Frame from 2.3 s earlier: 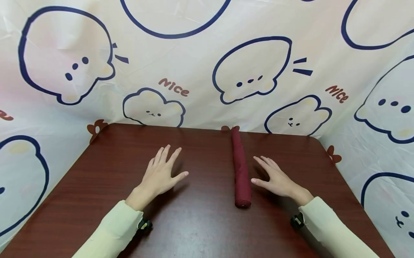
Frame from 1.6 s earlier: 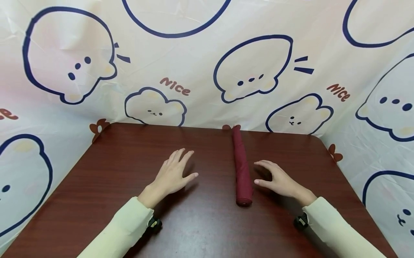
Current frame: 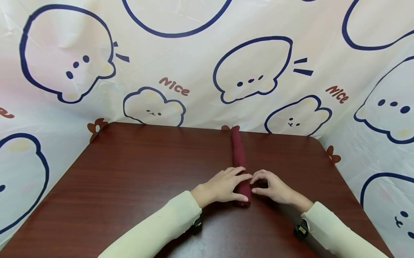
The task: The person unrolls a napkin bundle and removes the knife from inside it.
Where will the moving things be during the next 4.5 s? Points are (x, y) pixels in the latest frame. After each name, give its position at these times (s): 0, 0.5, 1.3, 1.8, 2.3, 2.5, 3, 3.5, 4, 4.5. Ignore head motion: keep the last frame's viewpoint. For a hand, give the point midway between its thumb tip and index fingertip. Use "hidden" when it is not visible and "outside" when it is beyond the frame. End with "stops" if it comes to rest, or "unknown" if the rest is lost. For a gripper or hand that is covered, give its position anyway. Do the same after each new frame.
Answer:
dark red cloth napkin: (240, 165) (236, 166) (235, 166) (234, 166) stops
left hand: (246, 187) (239, 188) (236, 188) (237, 186) (234, 187) (233, 187) (230, 187) (230, 186) (229, 186) (233, 182)

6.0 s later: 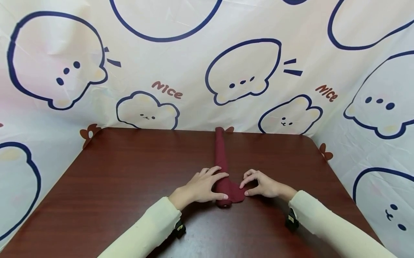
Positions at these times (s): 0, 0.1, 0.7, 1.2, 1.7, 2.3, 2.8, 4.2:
dark red cloth napkin: (223, 170) (222, 170) (221, 170) (220, 171) (220, 169) (220, 171) (218, 171) (213, 175)
left hand: (224, 185) (224, 185) (220, 185) (219, 185) (230, 183) (226, 186) (221, 185) (208, 185)

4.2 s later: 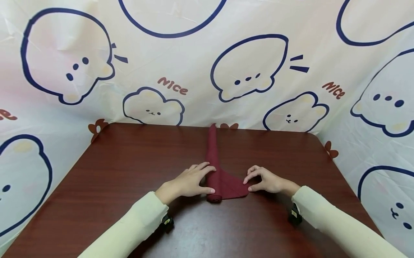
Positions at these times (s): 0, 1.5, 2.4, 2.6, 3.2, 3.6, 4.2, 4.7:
left hand: (212, 180) (218, 180) (208, 180) (207, 180) (203, 179) (201, 179) (205, 177) (212, 178)

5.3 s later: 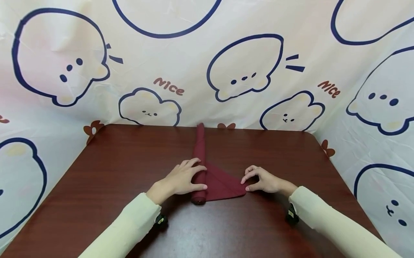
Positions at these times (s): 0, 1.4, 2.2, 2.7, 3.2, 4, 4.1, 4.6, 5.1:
dark red cloth napkin: (208, 173) (205, 175) (205, 174) (205, 175) (205, 174) (202, 175) (202, 175) (199, 176) (198, 176)
left hand: (203, 178) (192, 176) (200, 173) (201, 179) (198, 180) (191, 179) (190, 179) (182, 178) (177, 179)

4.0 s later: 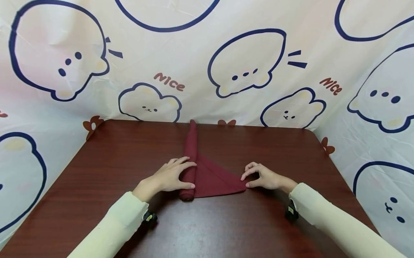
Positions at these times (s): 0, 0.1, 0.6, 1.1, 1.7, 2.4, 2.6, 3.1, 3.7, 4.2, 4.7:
dark red cloth napkin: (202, 171) (202, 171) (200, 172) (198, 172) (198, 172) (199, 172) (198, 172) (197, 172) (195, 172) stops
left hand: (192, 175) (190, 175) (182, 174) (177, 175) (177, 174) (188, 172) (187, 176) (185, 178) (179, 177) (173, 176) (170, 176)

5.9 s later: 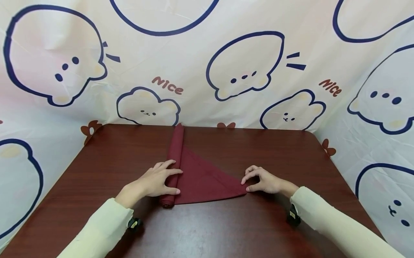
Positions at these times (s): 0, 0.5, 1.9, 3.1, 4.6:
dark red cloth napkin: (191, 176) (190, 176) (187, 175) (184, 175) (181, 175)
left hand: (177, 182) (170, 180) (168, 181) (161, 181) (149, 180)

